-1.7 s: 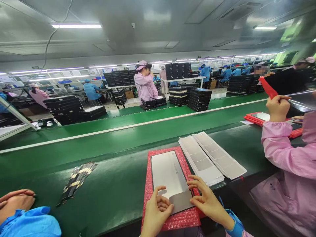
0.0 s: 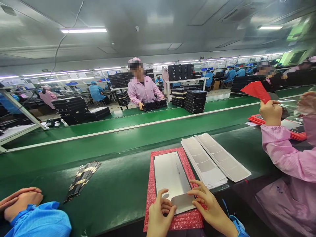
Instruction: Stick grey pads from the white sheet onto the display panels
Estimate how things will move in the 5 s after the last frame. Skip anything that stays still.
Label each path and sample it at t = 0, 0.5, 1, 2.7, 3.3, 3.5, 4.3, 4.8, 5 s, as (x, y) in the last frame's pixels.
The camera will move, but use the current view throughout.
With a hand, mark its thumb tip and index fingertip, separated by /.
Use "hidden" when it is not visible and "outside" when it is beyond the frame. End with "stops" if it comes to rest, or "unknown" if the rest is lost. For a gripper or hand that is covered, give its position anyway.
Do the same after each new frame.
display panel on red bubble wrap: (171, 182) (171, 182) (171, 182) (171, 182) (149, 187) (124, 187) (48, 186) stops
grey adhesive pad: (183, 202) (183, 202) (183, 202) (182, 203) (152, 210) hidden hidden hidden hidden
right hand: (195, 199)/(187, 194) (195, 199)/(187, 194) (196, 200)/(189, 198) (194, 209)/(193, 190) (206, 194)/(203, 180) (210, 176)/(207, 168) (206, 164)/(202, 162) (203, 164)/(201, 167) (203, 164)/(201, 169)

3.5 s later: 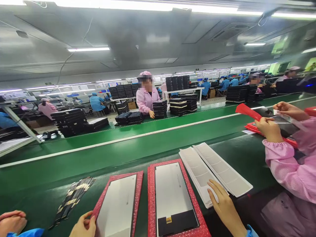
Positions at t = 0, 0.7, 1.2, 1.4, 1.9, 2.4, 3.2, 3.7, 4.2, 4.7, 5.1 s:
display panel on red bubble wrap: (118, 207) (35, 208) stops
grey adhesive pad: hidden hidden (202, 179) (202, 179) (204, 177) (207, 176) (194, 186) (182, 198) (182, 213) (183, 218) (183, 219)
left hand: (94, 216)/(93, 214) (197, 185)/(196, 179) (202, 184)/(199, 177) (203, 184)/(200, 177) (198, 184)/(196, 169) (205, 187)/(205, 184) (191, 193)/(191, 195) (176, 203)/(177, 209) (174, 218)/(173, 213) (174, 221)/(170, 200) (173, 222)/(170, 201)
right hand: (210, 192)/(207, 183) (205, 178)/(201, 175) (202, 178)/(200, 181) (202, 178)/(201, 184) (205, 173)/(206, 180) (209, 171)/(210, 175) (194, 202)/(189, 194) (193, 193)/(196, 186) (195, 212)/(195, 196) (196, 217)/(194, 205) (197, 217)/(194, 206)

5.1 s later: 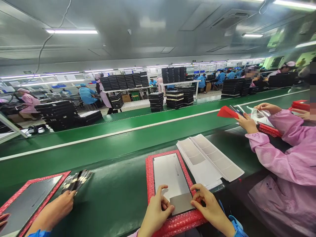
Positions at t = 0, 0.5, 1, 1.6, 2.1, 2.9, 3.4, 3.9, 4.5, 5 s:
display panel on red bubble wrap: (171, 182) (171, 182) (171, 182) (171, 182) (171, 182) (171, 182) (169, 185) (140, 186) (112, 187) (112, 187)
right hand: (194, 200)/(191, 191) (195, 201)/(190, 197) (194, 202)/(189, 199) (195, 204)/(190, 201) (180, 217)/(175, 203) (191, 212)/(192, 193) (192, 209)/(188, 194) (200, 166)/(198, 159) (196, 159)/(193, 158) (195, 156)/(194, 160)

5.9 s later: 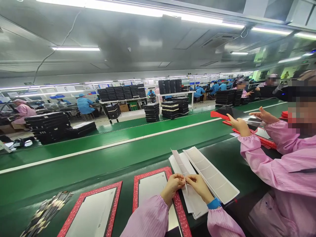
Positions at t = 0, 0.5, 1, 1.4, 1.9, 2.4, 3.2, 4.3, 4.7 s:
grey adhesive pad: (187, 176) (186, 177) (208, 167) (194, 190) (166, 219) (164, 229) outside stops
left hand: (188, 183)/(184, 178) (182, 175)/(184, 178) (139, 195)/(144, 191) (147, 199)/(151, 193) (164, 222)/(162, 229) (160, 236)/outside outside outside outside
right hand: (185, 177)/(183, 180) (185, 178)/(183, 182) (213, 165)/(213, 169) (194, 191)/(192, 192) (178, 218)/(179, 202) (177, 227)/(172, 229) outside/(181, 226) outside/(179, 236) outside

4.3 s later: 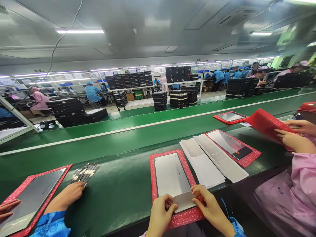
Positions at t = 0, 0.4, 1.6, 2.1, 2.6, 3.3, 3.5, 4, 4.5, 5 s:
display panel on red bubble wrap: (172, 182) (172, 182) (172, 182) (172, 184) (159, 186) (124, 185) stops
grey adhesive pad: (184, 201) (184, 201) (182, 202) (181, 202) (165, 206) hidden hidden hidden hidden hidden
left hand: (175, 204)/(175, 205) (176, 206)/(175, 206) (165, 212)/(155, 190) (156, 189)/(152, 185) (140, 182)/(142, 185) (186, 157)/(186, 154) (190, 149)/(189, 150) (190, 150)/(190, 148) (195, 148)/(188, 146) (195, 147)/(187, 147)
right hand: (196, 198)/(193, 196) (195, 199)/(193, 201) (187, 210)/(187, 192) (177, 219)/(175, 204) (199, 205)/(195, 195) (193, 152)/(191, 151) (194, 151)/(192, 152) (194, 150)/(192, 153) stops

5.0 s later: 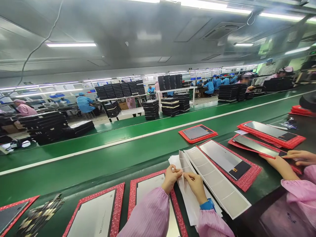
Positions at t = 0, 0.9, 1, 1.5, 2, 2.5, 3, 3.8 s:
grey adhesive pad: (187, 171) (181, 199) (183, 217) outside outside outside outside outside
left hand: (184, 170)/(176, 169) (184, 208)/(183, 206) (177, 222)/(177, 223) outside outside outside outside outside
right hand: (184, 173)/(181, 174) (184, 216)/(180, 210) (178, 231)/(174, 223) (177, 233)/(182, 216) outside outside outside outside

